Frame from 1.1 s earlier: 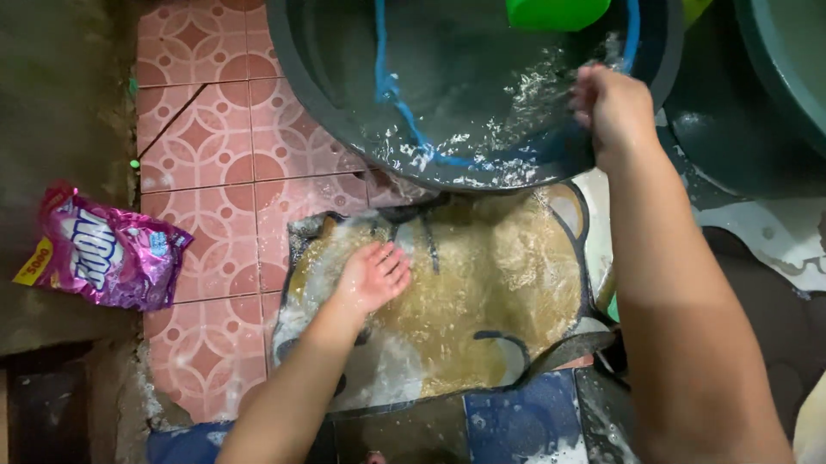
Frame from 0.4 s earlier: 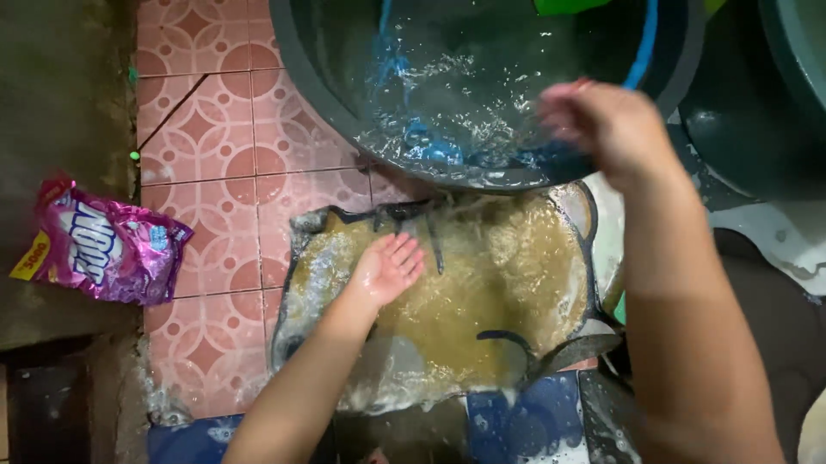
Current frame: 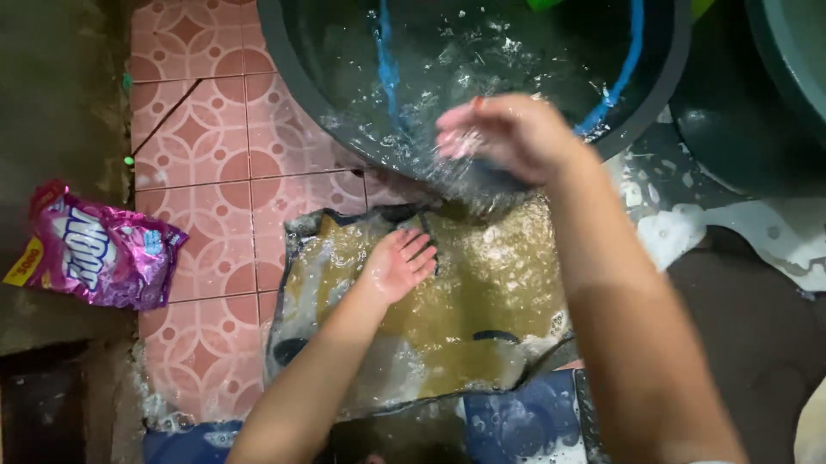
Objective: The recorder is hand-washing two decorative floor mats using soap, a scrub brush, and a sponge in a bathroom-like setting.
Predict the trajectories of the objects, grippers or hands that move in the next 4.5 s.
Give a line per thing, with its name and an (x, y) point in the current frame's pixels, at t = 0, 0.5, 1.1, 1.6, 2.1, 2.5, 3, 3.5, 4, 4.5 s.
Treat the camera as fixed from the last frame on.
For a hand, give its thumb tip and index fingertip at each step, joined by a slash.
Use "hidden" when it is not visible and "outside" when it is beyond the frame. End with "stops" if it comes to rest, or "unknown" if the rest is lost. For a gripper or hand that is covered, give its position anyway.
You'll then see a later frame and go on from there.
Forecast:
green scrub brush: (616, 296) (616, 296) (630, 286) (400, 329) (562, 193) (439, 294) (406, 287) (542, 308) (591, 276) (425, 267)
left hand: (402, 233)/(417, 231) (422, 355)/(431, 321) (333, 300)/(301, 275) (369, 340)/(347, 303) (367, 341)/(347, 304) (367, 342)/(347, 302) (363, 336)/(348, 299) (363, 336)/(345, 299) (363, 325)/(348, 287) (362, 330)/(348, 292)
right hand: (481, 101)/(447, 119) (431, 335)/(442, 298) (589, 260)/(641, 240) (405, 339)/(422, 331) (551, 198)/(563, 203) (435, 332)/(435, 324) (393, 308)/(408, 315) (521, 316)/(539, 295) (560, 286)/(570, 288) (418, 280)/(437, 295)

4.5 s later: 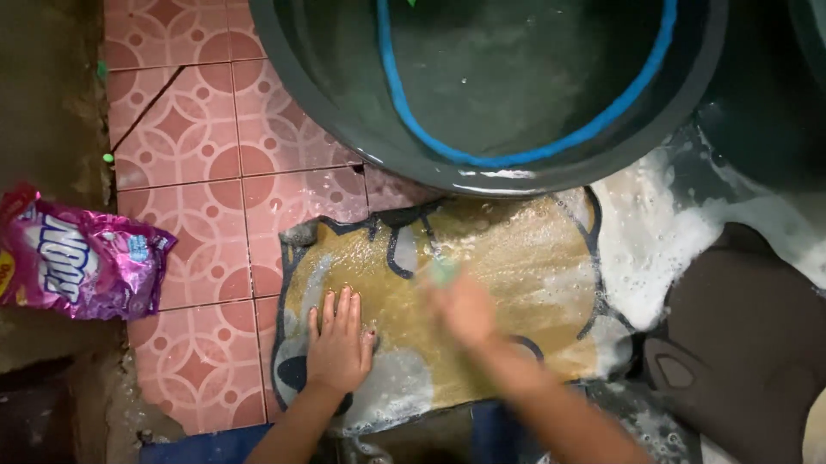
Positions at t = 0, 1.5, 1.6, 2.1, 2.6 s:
green scrub brush: (444, 275) (393, 248) (359, 211) (413, 359) (334, 294)
left hand: (367, 334)/(353, 295) (349, 350)/(314, 311) (348, 352)/(312, 312) (340, 349)/(306, 313) (339, 351)/(305, 317)
right hand: (426, 281)/(443, 295) (393, 267)/(383, 239) (358, 225)/(352, 202) (425, 379)/(405, 356) (351, 313)/(332, 285)

